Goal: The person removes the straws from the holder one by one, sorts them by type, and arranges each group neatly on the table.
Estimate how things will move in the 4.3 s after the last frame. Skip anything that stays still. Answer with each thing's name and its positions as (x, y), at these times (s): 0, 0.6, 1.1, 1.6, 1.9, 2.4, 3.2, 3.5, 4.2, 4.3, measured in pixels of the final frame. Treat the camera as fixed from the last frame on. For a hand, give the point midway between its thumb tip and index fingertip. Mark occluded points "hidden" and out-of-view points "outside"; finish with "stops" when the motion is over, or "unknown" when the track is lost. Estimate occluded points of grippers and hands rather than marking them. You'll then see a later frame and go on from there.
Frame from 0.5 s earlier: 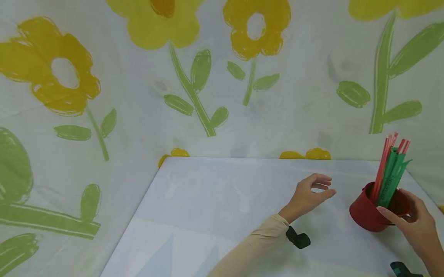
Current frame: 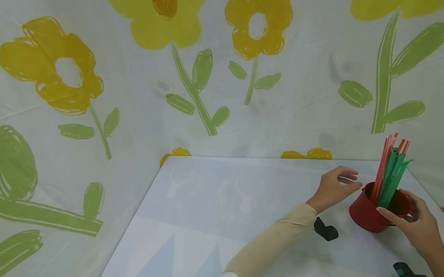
red wrapped straw: (380, 171) (380, 171) (380, 171) (379, 171) (369, 164) (345, 157) (327, 176) (328, 188) (329, 205) (329, 207)
left hand: (360, 179) (377, 178) (380, 178) (378, 174) (370, 165) (342, 147) (325, 164) (327, 175) (329, 192) (330, 194)
right hand: (393, 197) (388, 199) stops

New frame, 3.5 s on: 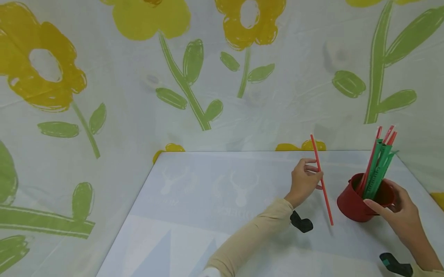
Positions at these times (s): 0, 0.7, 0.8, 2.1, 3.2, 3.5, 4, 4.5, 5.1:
red wrapped straw: (322, 180) (323, 197) (323, 199) (321, 208) stops
left hand: (321, 167) (323, 184) (324, 186) (323, 190) (337, 165) (343, 165) (357, 163) (367, 162) (367, 164)

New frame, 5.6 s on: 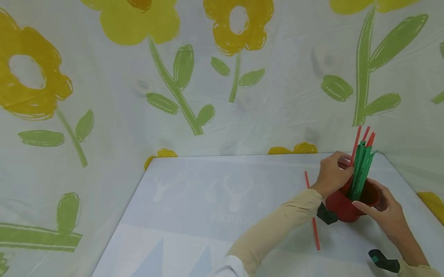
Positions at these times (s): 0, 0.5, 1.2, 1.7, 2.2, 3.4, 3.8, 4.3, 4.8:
red wrapped straw: (352, 159) (341, 152) (320, 145) (313, 140) (306, 148) (298, 177) (297, 185) (295, 195) (296, 202)
left hand: (353, 164) (342, 152) (318, 135) (311, 132) (306, 139) (299, 164) (298, 174) (296, 183) (297, 191)

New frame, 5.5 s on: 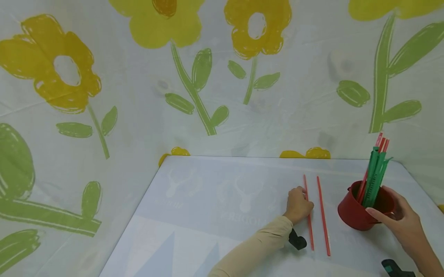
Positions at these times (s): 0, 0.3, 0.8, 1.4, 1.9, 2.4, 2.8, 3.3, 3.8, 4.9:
red wrapped straw: (369, 167) (369, 167) (369, 167) (369, 167) (369, 167) (369, 167) (369, 167) (369, 167) (367, 165) (355, 154)
left hand: (309, 200) (309, 197) (311, 185) (321, 175) (338, 170) (352, 165) (362, 166) (369, 171) (368, 170) (358, 151)

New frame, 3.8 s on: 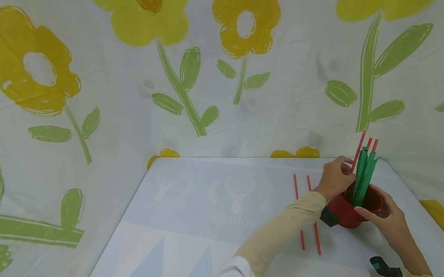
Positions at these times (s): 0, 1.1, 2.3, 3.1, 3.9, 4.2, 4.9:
red wrapped straw: (354, 164) (344, 154) (317, 154) (299, 167) (288, 182) (287, 185) (286, 196)
left hand: (356, 169) (347, 150) (317, 141) (299, 157) (288, 170) (286, 174) (286, 184)

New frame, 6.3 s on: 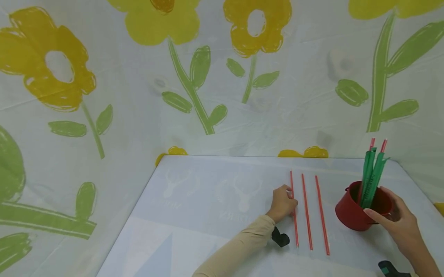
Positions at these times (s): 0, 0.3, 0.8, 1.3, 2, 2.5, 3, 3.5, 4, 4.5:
left hand: (293, 197) (293, 197) (293, 190) (300, 183) (323, 168) (339, 166) (356, 165) (363, 167) (369, 170) (367, 170)

